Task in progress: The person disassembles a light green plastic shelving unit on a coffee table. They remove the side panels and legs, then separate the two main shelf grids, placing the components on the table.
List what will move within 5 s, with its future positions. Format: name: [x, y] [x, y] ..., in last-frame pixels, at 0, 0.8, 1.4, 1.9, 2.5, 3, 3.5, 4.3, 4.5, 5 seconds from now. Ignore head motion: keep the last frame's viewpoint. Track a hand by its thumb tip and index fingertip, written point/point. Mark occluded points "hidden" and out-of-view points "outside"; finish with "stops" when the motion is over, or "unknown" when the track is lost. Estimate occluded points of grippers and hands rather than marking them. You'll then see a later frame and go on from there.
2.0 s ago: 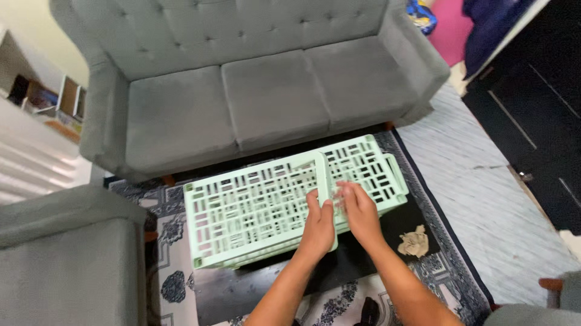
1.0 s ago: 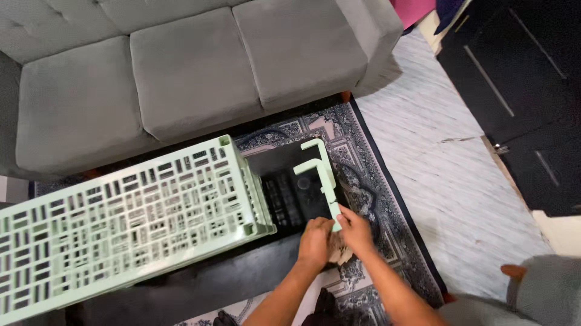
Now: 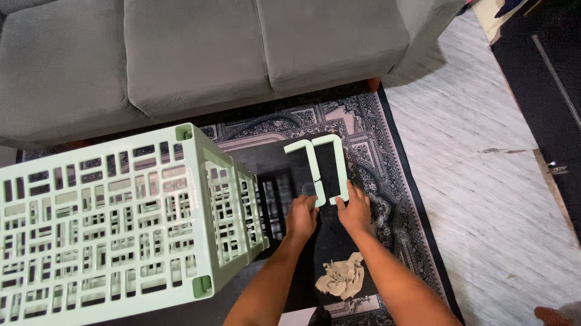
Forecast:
light green plastic shelf grid: [73, 234] [73, 234] [67, 224] [87, 220] [82, 221] [97, 216] [111, 211] [103, 217] [105, 218] [97, 228]
left hand: [315, 208]/[316, 199] [322, 242]/[325, 219] [159, 318]/[141, 264] [179, 258]/[192, 217] [184, 275]/[188, 234] [260, 248]/[250, 219] [281, 228]/[267, 201] [231, 205]/[225, 176] [232, 187]/[225, 161] [239, 179]/[233, 158]
right hand: [337, 198]/[349, 180] [329, 219]/[328, 206] [219, 262]/[227, 208] [209, 253]/[226, 217] [225, 253]/[233, 213] [231, 179]/[234, 191] [226, 167]/[250, 186] [220, 134]/[225, 146] [206, 114]/[217, 118] [201, 121]/[196, 122]

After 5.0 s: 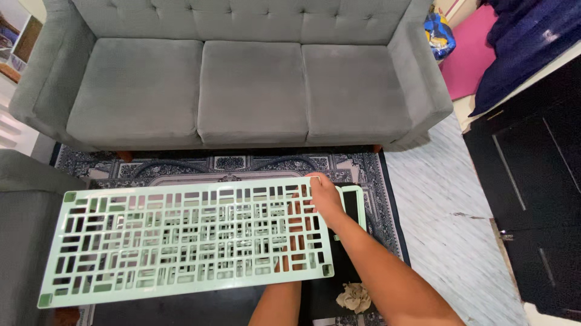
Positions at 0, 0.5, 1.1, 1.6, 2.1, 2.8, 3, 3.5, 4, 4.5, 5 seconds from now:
light green plastic shelf grid: [192, 239] [194, 240] [198, 233] [205, 240] [218, 237] [192, 240] [186, 239] [191, 236] [185, 238] [143, 248] [206, 236]
left hand: [311, 218]/[305, 202] [310, 217]/[305, 202] [307, 219]/[301, 205] [235, 266]/[230, 250] [125, 299]/[113, 300] [97, 280]/[96, 269] [97, 277]/[97, 268] [108, 275]/[110, 271] [109, 277]/[111, 270] [85, 243]/[89, 217] [107, 197]/[121, 194]
right hand: [314, 180]/[305, 178] [306, 175]/[309, 181] [313, 174]/[319, 179] [301, 209]/[312, 181] [189, 272]/[189, 243] [61, 288]/[33, 263] [64, 283]/[39, 258] [70, 282]/[40, 260] [60, 296]/[18, 270] [32, 226]/[47, 203] [49, 195]/[96, 193]

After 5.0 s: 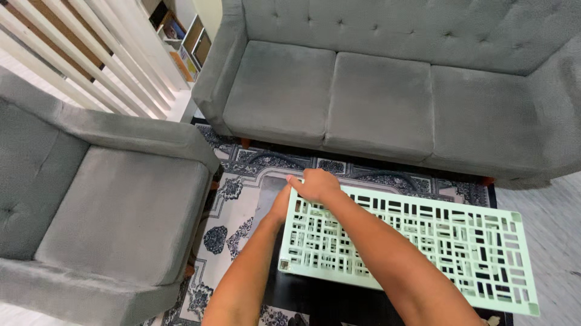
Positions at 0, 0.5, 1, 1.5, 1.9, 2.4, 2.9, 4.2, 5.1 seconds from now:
light green plastic shelf grid: [404, 245] [401, 241] [404, 241] [402, 239] [407, 233] [400, 242] [393, 233] [406, 236] [396, 236]
left hand: [301, 187]/[307, 186] [294, 176]/[307, 181] [292, 176]/[305, 181] [297, 177]/[307, 182] [303, 191]/[296, 176] [289, 252]/[298, 251] [274, 239]/[286, 238] [286, 238]/[296, 233] [445, 285]/[438, 268]
right hand: [288, 178]/[307, 183] [288, 175]/[304, 185] [289, 177]/[305, 186] [287, 170]/[304, 181] [300, 167]/[306, 168] [511, 247]/[530, 251] [507, 272]/[493, 267] [513, 283]/[504, 278] [496, 298]/[504, 280]

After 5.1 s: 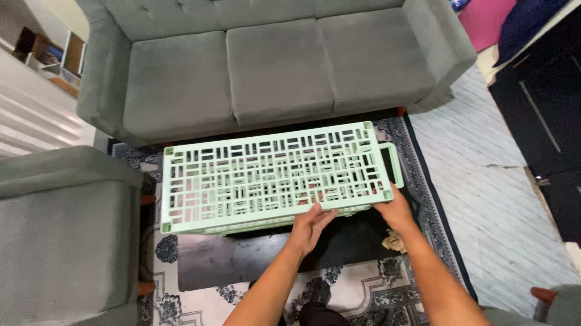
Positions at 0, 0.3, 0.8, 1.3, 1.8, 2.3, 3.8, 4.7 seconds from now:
light green plastic shelf grid: [274, 177] [273, 178] [272, 181] [273, 181] [275, 181] [276, 181] [285, 175] [120, 195]
left hand: [316, 203]/[317, 192] [323, 197]/[319, 185] [324, 199]/[324, 190] [325, 198]/[319, 186] [327, 197]/[319, 185] [327, 197]/[320, 185] [285, 216]/[291, 195] [81, 263]/[71, 261]
right hand: [372, 199]/[376, 181] [373, 190]/[375, 180] [378, 206]/[373, 190] [368, 135]/[366, 128] [365, 132]/[367, 117] [364, 134]/[364, 125] [401, 128]/[390, 128] [165, 240]/[170, 224]

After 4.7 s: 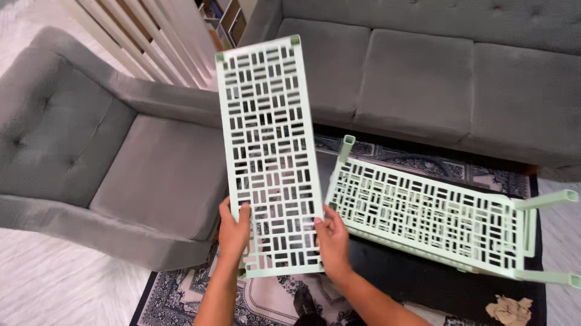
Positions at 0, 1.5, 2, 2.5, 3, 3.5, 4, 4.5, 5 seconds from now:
light green plastic shelf grid: [271, 158] [282, 204] [287, 207] stops
light green square plastic leg: [326, 220] [326, 220] [326, 220] [326, 220] [328, 213] [323, 208] [327, 204] stops
left hand: [246, 206]/[233, 200] [251, 231]/[242, 219] [256, 236]/[246, 223] [294, 231]/[281, 203] [339, 209]/[335, 192] [338, 207]/[332, 191] [335, 207]/[332, 198] [321, 201]/[331, 197] [336, 211]/[333, 199]
right hand: [316, 220]/[319, 206] [288, 247]/[295, 245] [295, 253]/[302, 245] [321, 245]/[322, 236] [388, 238]/[399, 219] [387, 228]/[397, 210] [311, 207]/[316, 206] [317, 202]/[325, 209] [316, 201]/[325, 209]

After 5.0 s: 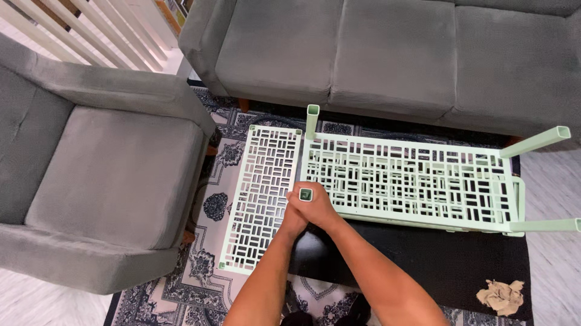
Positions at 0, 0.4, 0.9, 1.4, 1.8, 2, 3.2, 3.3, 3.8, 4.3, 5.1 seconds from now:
light green square plastic leg: [306, 196] [306, 198] [303, 194] [306, 195] [308, 199] [308, 194] [309, 199] [308, 197] [319, 184] [418, 268] [512, 303]
left hand: [313, 202]/[309, 188] [312, 197]/[312, 188] [319, 206]/[312, 191] [317, 205]/[315, 193] [317, 203]/[315, 194] [312, 202]/[315, 192] [316, 205]/[317, 197] [314, 207]/[316, 195] [315, 201]/[316, 194] [326, 215]/[323, 206] [502, 312]/[499, 294]
right hand: [288, 195]/[298, 203] [289, 196]/[296, 204] [288, 192]/[297, 201] [290, 192]/[296, 202] [291, 196]/[300, 204] [290, 195]/[300, 205] [301, 209]/[302, 203] [303, 207]/[304, 202] [314, 186]/[314, 179] [418, 267]/[403, 253] [504, 311]/[507, 293]

